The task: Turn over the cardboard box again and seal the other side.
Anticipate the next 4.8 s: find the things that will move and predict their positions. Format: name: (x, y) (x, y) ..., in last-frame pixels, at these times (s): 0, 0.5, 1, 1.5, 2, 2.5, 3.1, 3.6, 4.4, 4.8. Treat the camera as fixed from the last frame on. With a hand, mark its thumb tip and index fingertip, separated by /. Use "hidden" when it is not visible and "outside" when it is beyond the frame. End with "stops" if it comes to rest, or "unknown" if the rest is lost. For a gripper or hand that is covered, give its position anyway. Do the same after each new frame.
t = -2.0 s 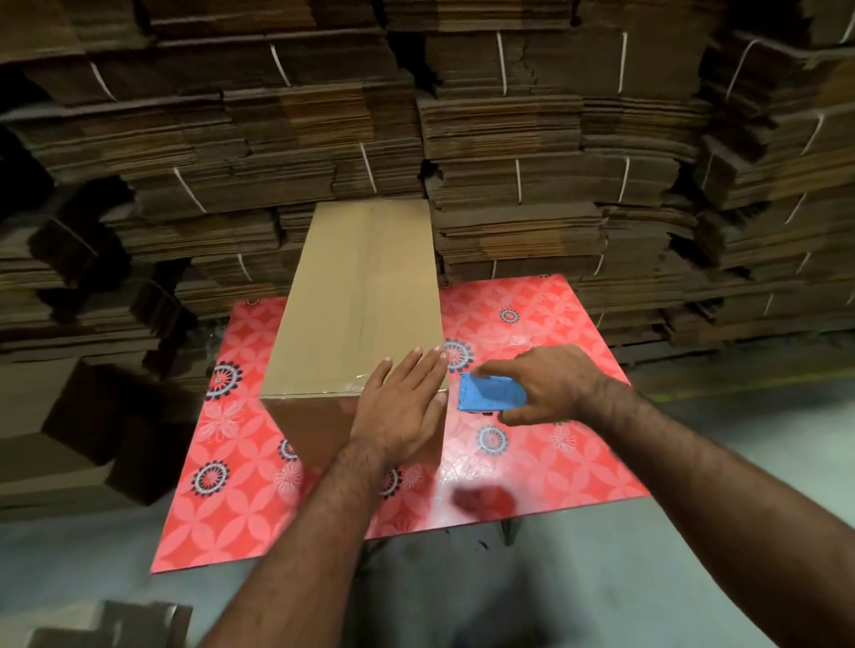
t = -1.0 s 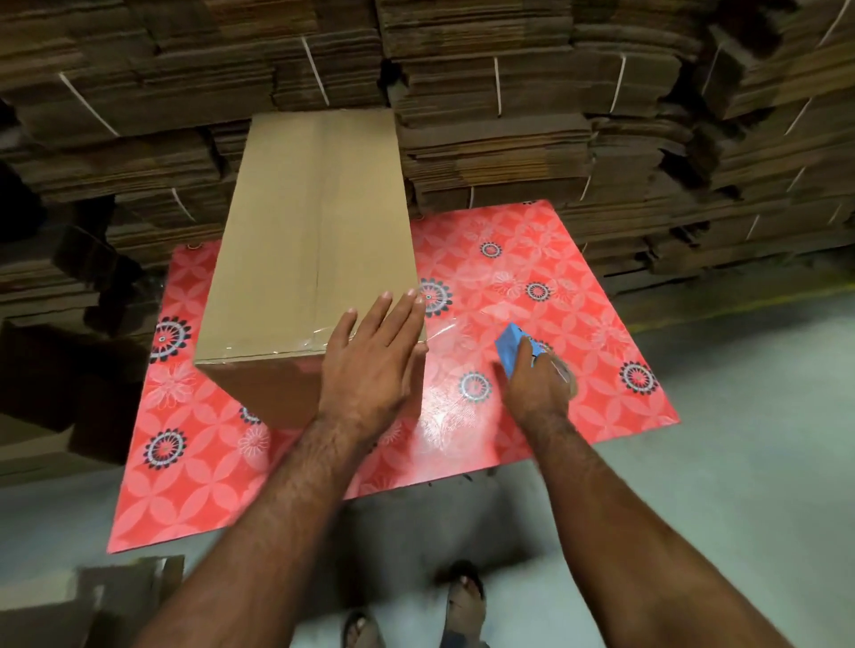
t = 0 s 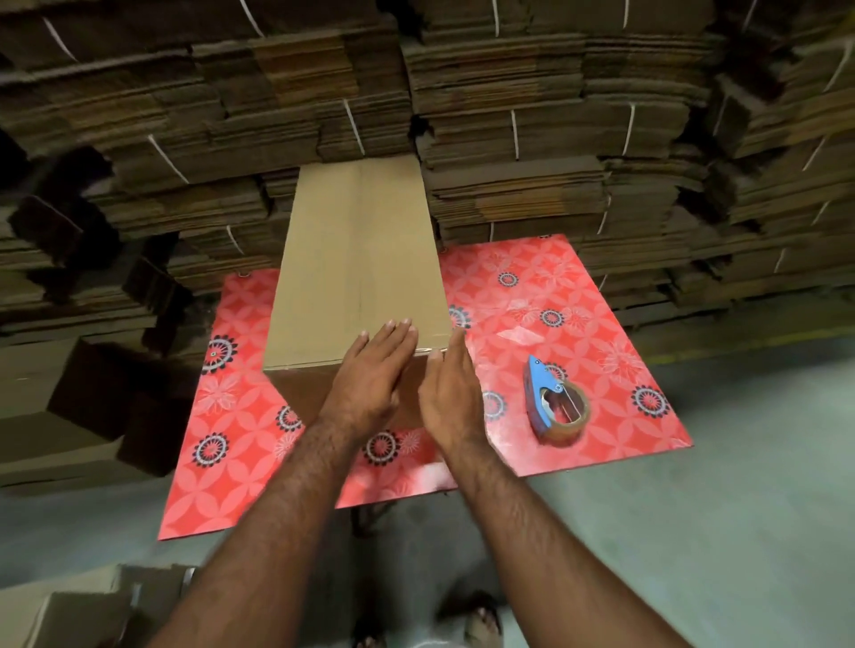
long brown cardboard box: (358, 283) (349, 284) (343, 285) (338, 287) (329, 285) (338, 286) (344, 287) (344, 285) stops
left hand: (391, 380)/(411, 334) (385, 379)/(411, 324) (346, 377)/(374, 337) (319, 378)/(368, 335) (331, 372)/(363, 335) (327, 373)/(334, 348) (309, 388)/(330, 340) (335, 352)/(321, 321) (317, 337)/(265, 315) (324, 333)/(258, 328)
right hand: (436, 355)/(458, 328) (463, 320)/(458, 318) (422, 357)/(461, 346) (377, 407)/(432, 364) (359, 412)/(396, 353) (386, 377)/(391, 341) (376, 372)/(375, 338) (365, 340)/(400, 312) (362, 335)/(400, 302) (361, 331)/(430, 303)

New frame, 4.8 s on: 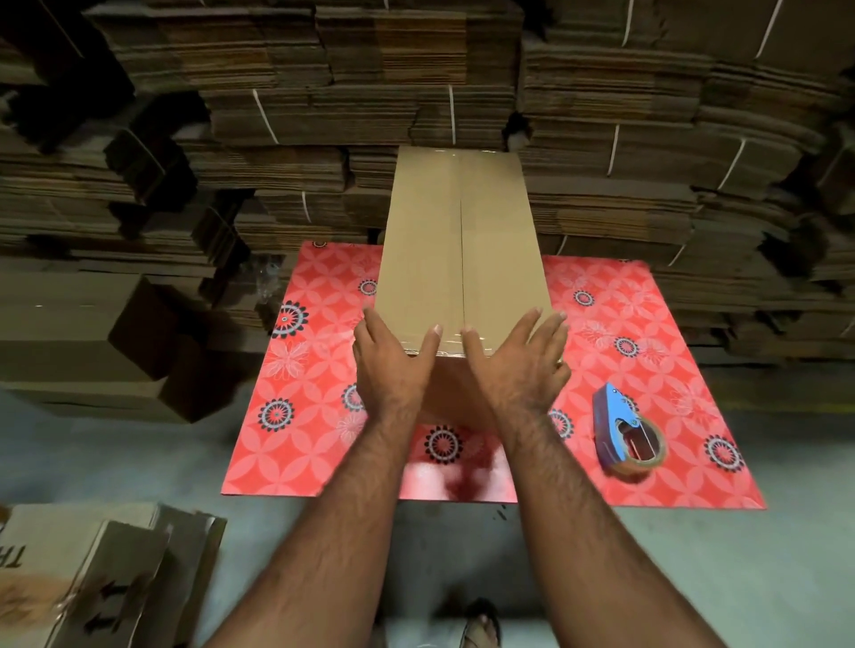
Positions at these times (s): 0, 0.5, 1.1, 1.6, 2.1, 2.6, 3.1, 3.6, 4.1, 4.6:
long brown cardboard box: (462, 275) (463, 278) (462, 278) (448, 276) (441, 277) (441, 279) (447, 279) (469, 277) (482, 280) (488, 284)
left hand: (437, 326)/(368, 308) (422, 362)/(431, 328) (402, 354)/(389, 317) (352, 389)/(358, 340) (339, 384)/(357, 340) (328, 386)/(348, 340) (372, 396)/(366, 335) (377, 401)/(407, 333) (426, 375)/(441, 335) (485, 357)/(444, 348)
right hand: (472, 331)/(542, 314) (461, 352)/(470, 321) (432, 355)/(449, 328) (379, 352)/(386, 326) (372, 348)/(385, 324) (369, 341)/(385, 325) (386, 375)/(387, 324) (482, 378)/(471, 341) (498, 372)/(491, 340) (508, 351)/(517, 328)

